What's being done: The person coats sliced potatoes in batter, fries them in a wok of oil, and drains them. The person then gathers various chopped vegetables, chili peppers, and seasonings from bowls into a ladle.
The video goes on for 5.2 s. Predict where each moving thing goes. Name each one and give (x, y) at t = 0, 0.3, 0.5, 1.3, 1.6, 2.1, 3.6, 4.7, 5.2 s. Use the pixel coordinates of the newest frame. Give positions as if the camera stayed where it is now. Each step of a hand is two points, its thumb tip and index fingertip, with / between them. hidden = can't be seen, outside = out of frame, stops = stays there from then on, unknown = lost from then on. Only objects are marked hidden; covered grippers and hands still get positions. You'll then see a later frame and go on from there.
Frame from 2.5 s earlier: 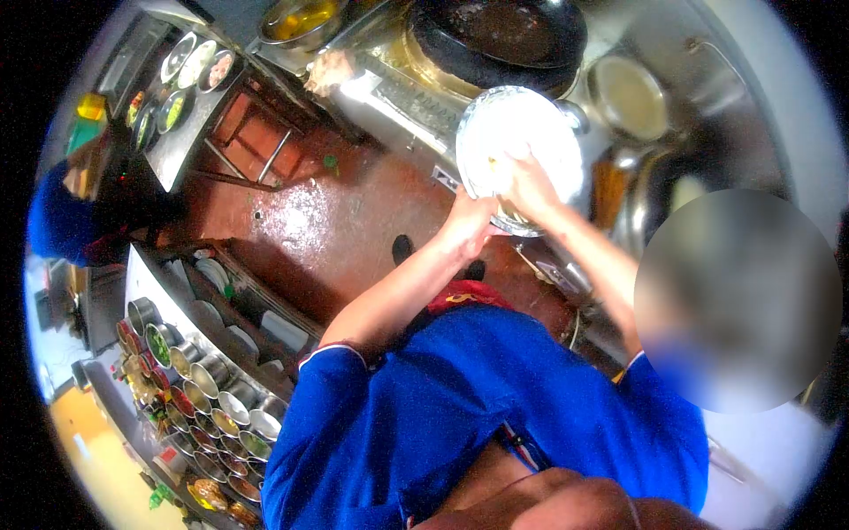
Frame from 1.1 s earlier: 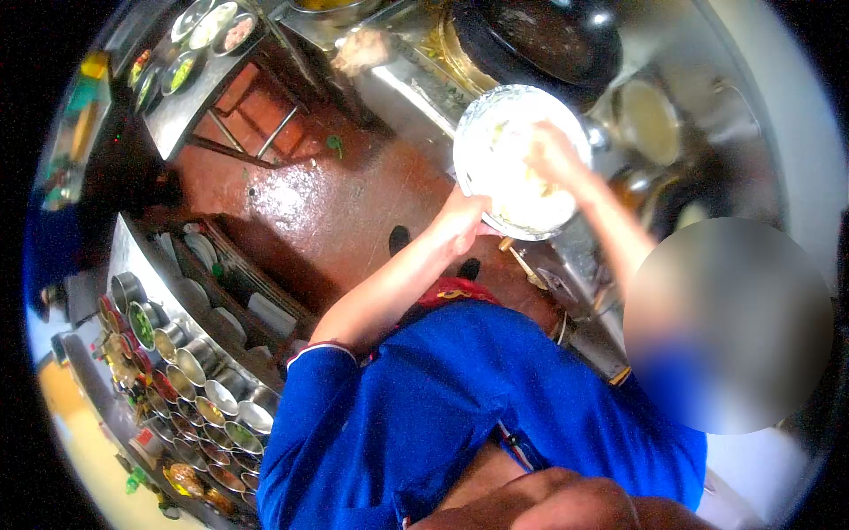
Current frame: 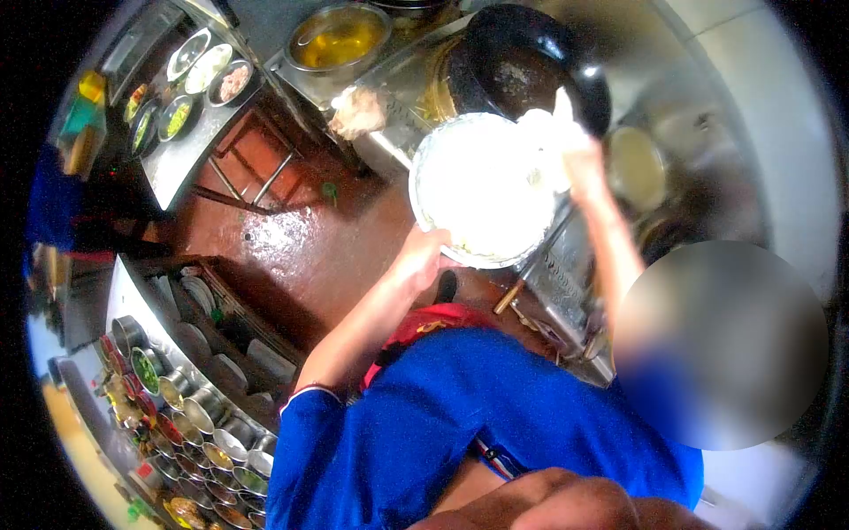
large metal batter bowl: (483, 189) (472, 193) (466, 199) (454, 199) (456, 195) (461, 192) (461, 187) (440, 196) (446, 192)
battered potato slices: (486, 199) (474, 203) (469, 210) (457, 214) (458, 208) (469, 211) (464, 200) (443, 210) (450, 209)
left hand: (457, 236)/(456, 213) (453, 240)/(448, 220) (447, 248)/(441, 229) (432, 254)/(426, 243) (435, 248)/(428, 232) (446, 243)/(441, 216) (443, 240)/(438, 219) (424, 248)/(419, 218) (429, 248)/(421, 219)
right hand: (560, 136)/(555, 134) (569, 125)/(566, 119) (576, 120)/(576, 114) (605, 107)/(600, 92) (599, 104)/(603, 90) (483, 220)/(483, 183) (559, 129)/(568, 116) (505, 146)/(504, 141) (578, 105)/(589, 109)

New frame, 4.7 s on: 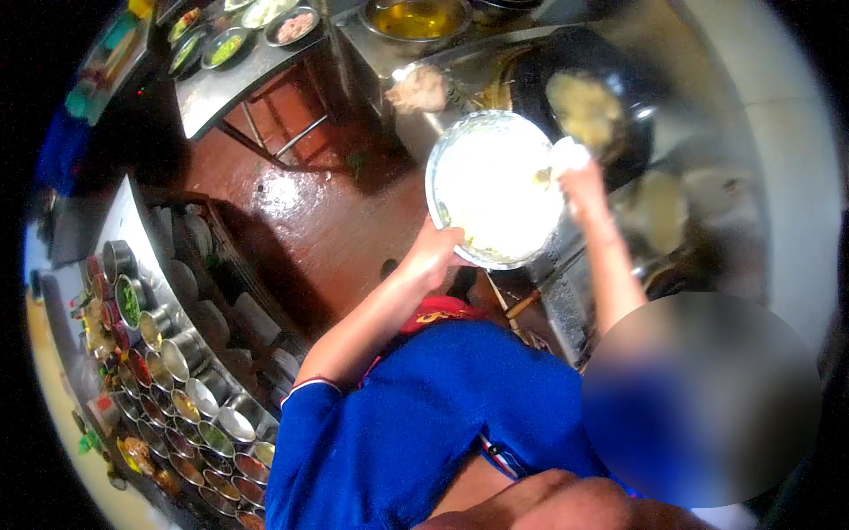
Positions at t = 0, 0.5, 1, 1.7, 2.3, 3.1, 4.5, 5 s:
large metal batter bowl: (495, 189) (501, 187) (504, 189) (513, 183) (532, 177) (519, 171) (532, 183) (532, 186)
battered potato slices: (495, 204) (495, 205) (497, 208) (513, 205) (524, 199) (512, 196) (529, 209) (530, 211)
left hand: (469, 236)/(466, 206) (474, 237)/(467, 208) (481, 237)/(472, 210) (484, 227)/(480, 200) (506, 220)/(500, 196) (495, 214)/(489, 194) (502, 226)/(501, 201) (504, 226)/(499, 200)
right hand: (562, 159)/(561, 154) (626, 139)/(634, 145) (560, 164)/(562, 133) (530, 190)/(528, 170) (587, 170)/(589, 155) (605, 138)/(601, 133) (547, 183)/(553, 168) (540, 175)/(545, 142)

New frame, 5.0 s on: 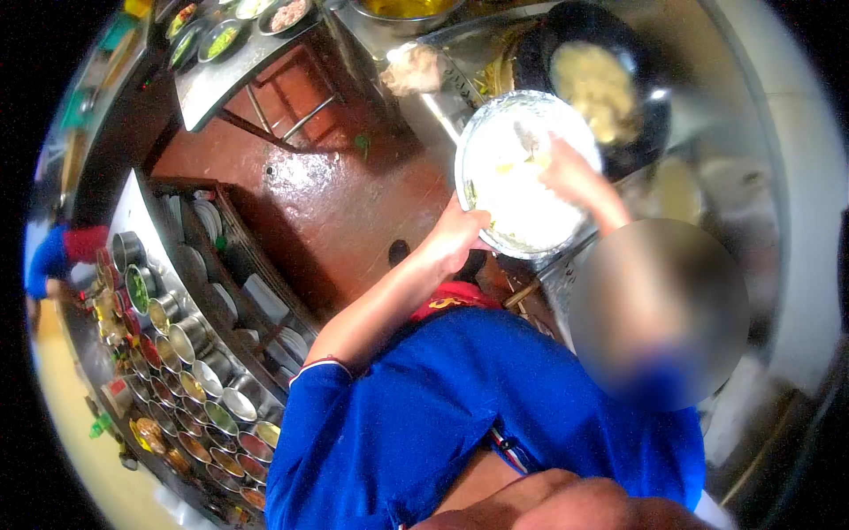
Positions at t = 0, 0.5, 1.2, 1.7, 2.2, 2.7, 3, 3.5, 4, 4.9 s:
large metal batter bowl: (528, 174) (527, 170) (526, 162) (511, 164) (513, 154) (537, 146) (534, 148) (513, 157) (512, 162) (512, 164)
battered potato slices: (531, 199) (522, 197) (656, 119) (512, 203) (492, 188) (611, 152) (646, 120) (603, 96) stops
left hand: (495, 217)/(493, 189) (499, 212)/(500, 192) (497, 209)/(495, 182) (482, 212)/(483, 180) (486, 205)/(482, 173) (506, 197)/(504, 171) (504, 201)/(502, 175) (482, 213)/(481, 186) stops
right hand: (538, 162)/(545, 126) (510, 178)/(502, 160) (648, 102)/(672, 89) (520, 195)/(522, 164) (482, 197)/(483, 165) (589, 142)/(584, 134) (646, 117)/(643, 104) (666, 101)/(678, 87) (589, 91)/(585, 73) (561, 166)/(557, 151)

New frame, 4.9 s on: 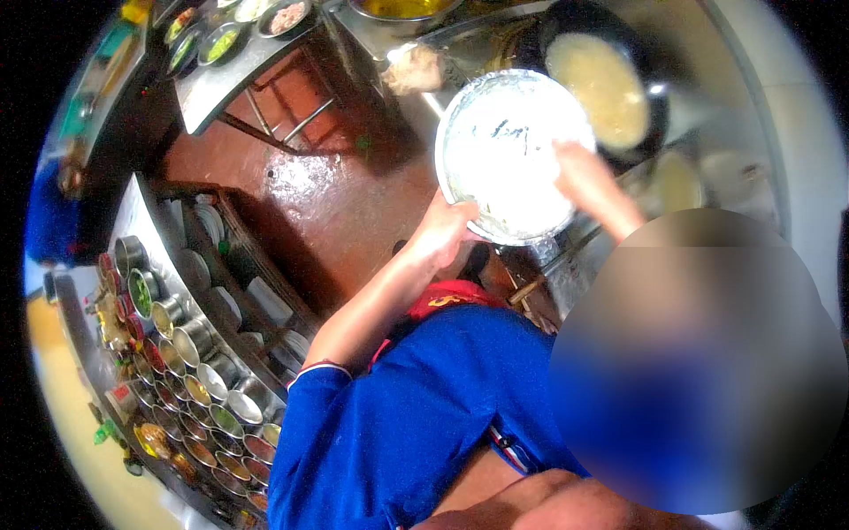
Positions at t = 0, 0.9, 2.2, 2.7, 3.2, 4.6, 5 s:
large metal batter bowl: (515, 158) (525, 155) (524, 151) (520, 154) (529, 164) (535, 178) (518, 175)
left hand: (482, 211)/(483, 180) (491, 211)/(490, 181) (492, 204)/(489, 176) (490, 210)/(488, 179) (489, 219)/(492, 187) (503, 228)/(508, 208) (486, 230)/(486, 208)
right hand: (563, 160)/(558, 145) (546, 172)/(545, 159) (637, 128)/(644, 109) (501, 191)/(505, 168) (492, 174)/(483, 145) (494, 157)/(493, 138) (592, 130)/(591, 115)

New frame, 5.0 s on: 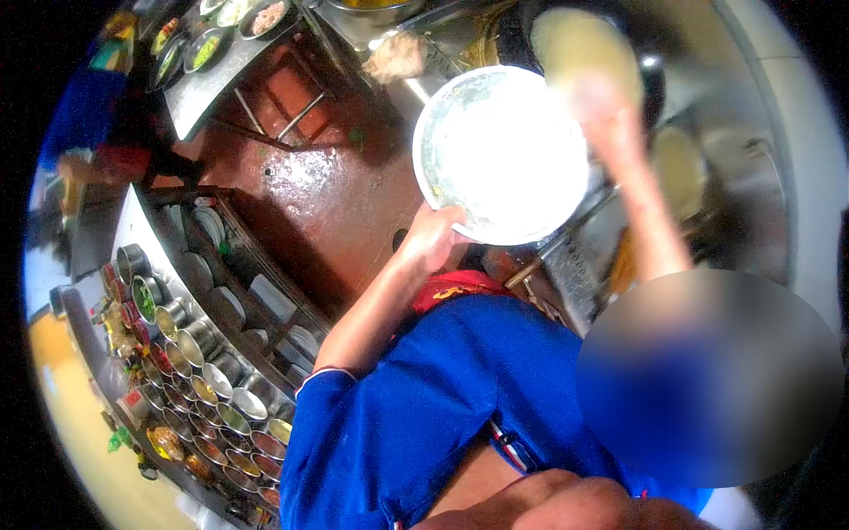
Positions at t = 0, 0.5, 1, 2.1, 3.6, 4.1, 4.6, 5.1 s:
large metal batter bowl: (501, 155) (510, 153) (516, 160) (607, 271) hidden hidden hidden hidden
left hand: (469, 214)/(470, 191) (474, 215)/(472, 189) (476, 221)/(475, 192) (580, 306)/(580, 276) (413, 191)/(415, 185) (367, 321)/(365, 327) (364, 286)/(363, 283) (354, 274)/(357, 276)
right hand: (576, 103)/(574, 87) (516, 207)/(508, 202) (514, 207)/(512, 193) (619, 333)/(622, 321) (640, 165)/(641, 154) (627, 89)/(632, 88) (618, 90)/(621, 84) (618, 93)/(620, 88)

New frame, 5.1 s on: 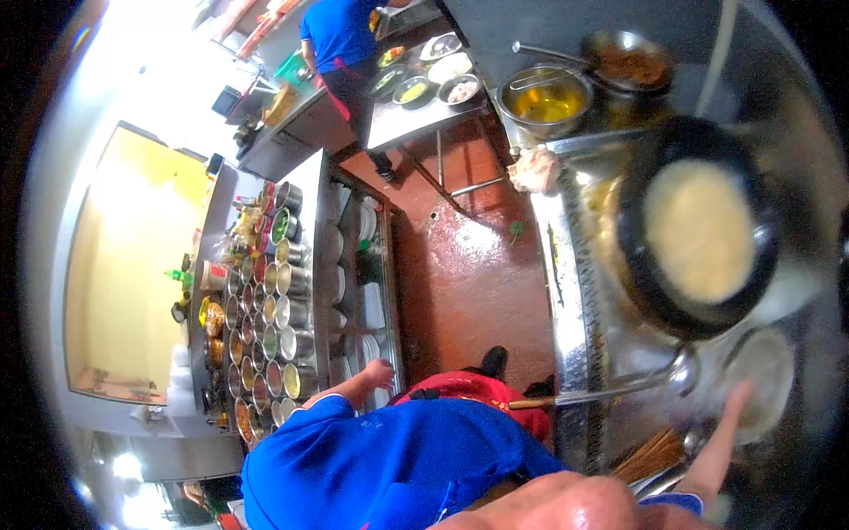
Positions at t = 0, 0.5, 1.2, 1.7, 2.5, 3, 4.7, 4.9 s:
metal strainer with fried strips: (629, 64) (629, 64) (629, 64) (615, 50) (274, 145) (240, 191) (276, 173) (276, 173)
left hand: (396, 370)/(398, 373) (393, 323)/(394, 324) (448, 52)/(458, 60) (581, 92)/(576, 89) (276, 207)/(278, 203) (261, 230)/(261, 230) (403, 245)/(410, 249) (430, 222)/(426, 224)
right hand: (743, 379)/(750, 373) (682, 446)/(703, 443) (653, 462)/(659, 460) (662, 426)/(668, 436) (534, 267)/(545, 268) (521, 276)/(530, 277) (603, 434)/(609, 433) (568, 427)/(575, 437)

